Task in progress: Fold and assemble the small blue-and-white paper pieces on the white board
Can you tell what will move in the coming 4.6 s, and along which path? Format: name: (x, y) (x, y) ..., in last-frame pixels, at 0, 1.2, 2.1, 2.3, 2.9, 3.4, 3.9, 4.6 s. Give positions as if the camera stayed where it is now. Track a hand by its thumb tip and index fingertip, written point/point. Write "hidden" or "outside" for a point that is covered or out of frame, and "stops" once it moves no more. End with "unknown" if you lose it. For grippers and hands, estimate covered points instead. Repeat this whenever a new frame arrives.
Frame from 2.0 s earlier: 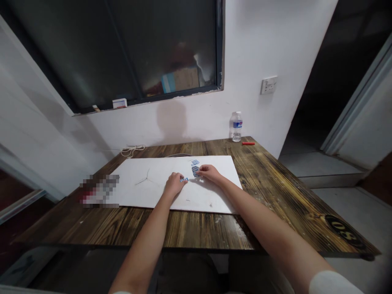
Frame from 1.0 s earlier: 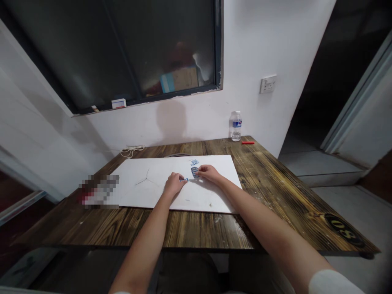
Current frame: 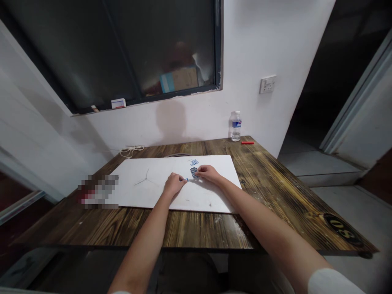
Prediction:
left hand: (186, 181)/(183, 182) (181, 181)/(186, 182) (182, 179)/(187, 175) (182, 180)/(187, 177) (184, 178)/(187, 176) (179, 178)/(184, 176) (186, 178)/(190, 178) (189, 179)/(190, 181)

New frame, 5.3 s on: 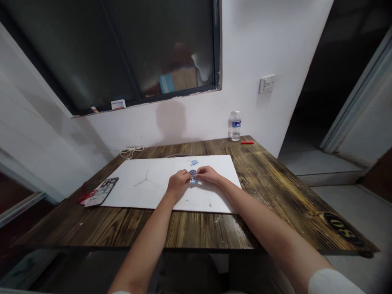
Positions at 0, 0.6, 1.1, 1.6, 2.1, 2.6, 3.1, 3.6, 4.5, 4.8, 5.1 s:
bunch of blue-and-white paper pieces: (193, 174) (192, 172) (191, 173) (180, 169) (181, 169) (181, 170) (181, 171) (181, 171) (183, 171) stops
small blue-and-white paper piece: hidden (197, 191) (197, 191) (197, 191) (197, 191) (196, 189) (196, 189) (194, 182) (197, 169) stops
left hand: (188, 179)/(191, 180) (193, 176)/(190, 171) (194, 177)/(192, 177) (182, 168)/(180, 170) (183, 169)/(180, 171) (184, 170)/(181, 172) (185, 170)/(181, 173) (185, 170)/(181, 173) (186, 171)/(182, 174) stops
right hand: (193, 177)/(196, 177) (193, 176)/(196, 176) (192, 177)/(195, 177) (194, 184)/(192, 180) (199, 196)/(192, 188) (198, 196)/(192, 187) (197, 195)/(192, 187) (192, 185)/(193, 182) (194, 178)/(194, 168) (195, 177)/(196, 170) (195, 174)/(199, 172)

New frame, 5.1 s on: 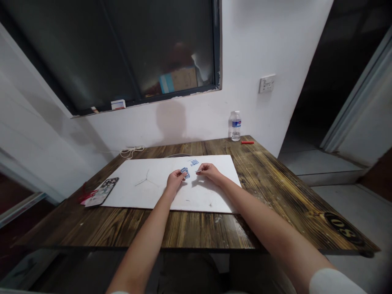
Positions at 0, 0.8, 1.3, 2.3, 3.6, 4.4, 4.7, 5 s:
bunch of blue-and-white paper pieces: (185, 172) (188, 173) (190, 175) (193, 179) (180, 171) stops
left hand: (189, 172)/(185, 175) (192, 174)/(188, 176) (193, 175)/(188, 178) (197, 182)/(191, 182) (183, 170)/(180, 174) stops
right hand: (196, 174)/(199, 172) (193, 175)/(193, 174) (193, 178)/(196, 175) (194, 182)/(198, 177) (193, 177)/(195, 168) (193, 173)/(195, 170) (196, 170)/(196, 172) (198, 169)/(196, 171)

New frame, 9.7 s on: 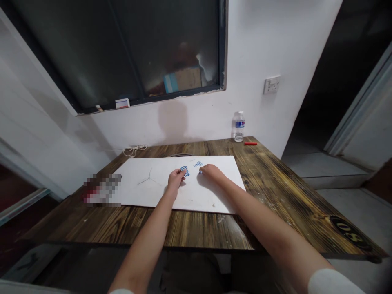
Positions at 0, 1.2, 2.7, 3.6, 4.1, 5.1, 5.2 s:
bunch of blue-and-white paper pieces: (184, 171) (185, 171) (185, 171) (186, 172) (188, 173) (193, 174) (193, 174)
left hand: (188, 170)/(184, 174) (188, 170)/(184, 174) (189, 170)/(184, 173) (190, 171)/(185, 175) (192, 172)/(186, 176) (196, 175)/(189, 178) (197, 175)/(190, 179)
right hand: (204, 174)/(202, 173) (202, 174)/(200, 174) (199, 170)/(196, 172) (199, 171)/(197, 170) (195, 172)/(197, 171) (194, 175)/(198, 175) (194, 175)/(198, 175)

